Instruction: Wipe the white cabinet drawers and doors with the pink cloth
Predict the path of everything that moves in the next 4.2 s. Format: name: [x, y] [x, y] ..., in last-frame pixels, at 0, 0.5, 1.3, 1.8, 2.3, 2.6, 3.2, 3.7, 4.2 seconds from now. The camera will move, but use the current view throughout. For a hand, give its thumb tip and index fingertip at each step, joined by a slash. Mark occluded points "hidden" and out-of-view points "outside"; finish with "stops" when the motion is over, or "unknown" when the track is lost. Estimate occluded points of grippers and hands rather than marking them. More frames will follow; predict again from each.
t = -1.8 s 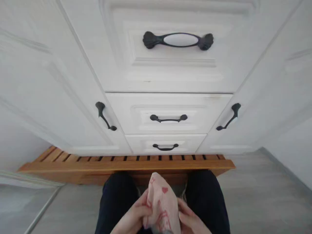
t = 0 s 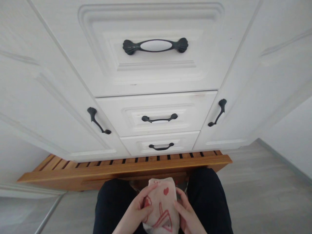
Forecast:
pink patterned cloth: [162, 206] [159, 205] [164, 196] [163, 197] [167, 202] [162, 196] [162, 190] [162, 202] [169, 206]
left hand: [155, 210]/[156, 187] [148, 192]/[164, 202] [153, 206]/[149, 204] [151, 202]/[144, 204] [147, 191]/[164, 202] [158, 195]/[161, 188] [154, 200]/[148, 182] [150, 209]/[152, 205] [151, 199]/[151, 198]
right hand: [176, 207]/[170, 193] [166, 220]/[160, 212] [178, 189]/[173, 194] [180, 190]/[179, 196] [177, 164]/[179, 168] [180, 169]/[167, 173] [171, 188]/[173, 178] [174, 200]/[175, 202] [184, 193]/[166, 189]

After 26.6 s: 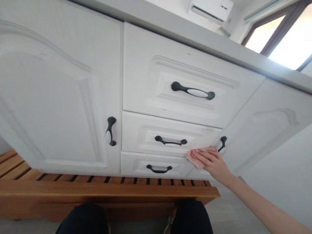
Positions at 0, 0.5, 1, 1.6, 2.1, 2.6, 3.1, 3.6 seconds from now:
pink patterned cloth: [200, 157] [194, 148] [186, 161] hidden hidden [177, 220] [134, 154] [121, 204]
white drawer with black handle: [159, 166] [159, 166] [159, 166] [160, 167] [161, 202] outside outside outside
right hand: [202, 162]/[194, 159] [195, 151]/[195, 144] [190, 168]/[184, 160] unknown

